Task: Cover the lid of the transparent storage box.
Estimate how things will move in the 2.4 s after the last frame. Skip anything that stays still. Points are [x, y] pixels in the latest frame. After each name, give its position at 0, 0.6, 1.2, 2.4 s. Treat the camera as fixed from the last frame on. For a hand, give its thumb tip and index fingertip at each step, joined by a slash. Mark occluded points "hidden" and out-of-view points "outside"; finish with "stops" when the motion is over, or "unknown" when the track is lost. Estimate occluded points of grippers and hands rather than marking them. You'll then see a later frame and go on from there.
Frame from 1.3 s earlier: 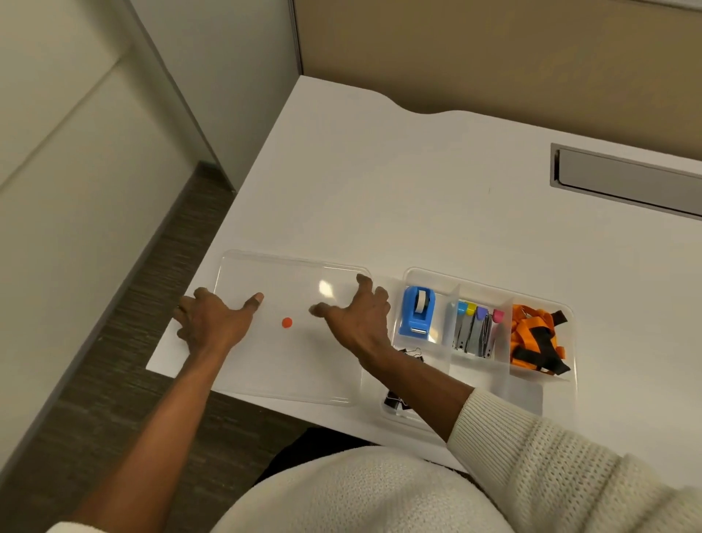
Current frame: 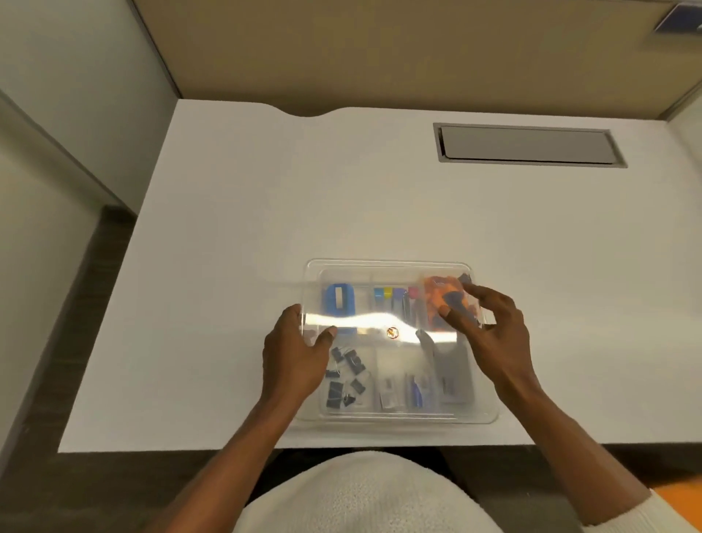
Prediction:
clear plastic lid with orange sticker: [393, 335] [412, 338] stops
left hand: [332, 326]/[302, 308] [369, 343]/[316, 303] [382, 346]/[336, 293] [375, 301]/[336, 254]
right hand: [447, 304]/[463, 282] [440, 346]/[472, 297] [437, 345]/[468, 293] [430, 333]/[467, 274]

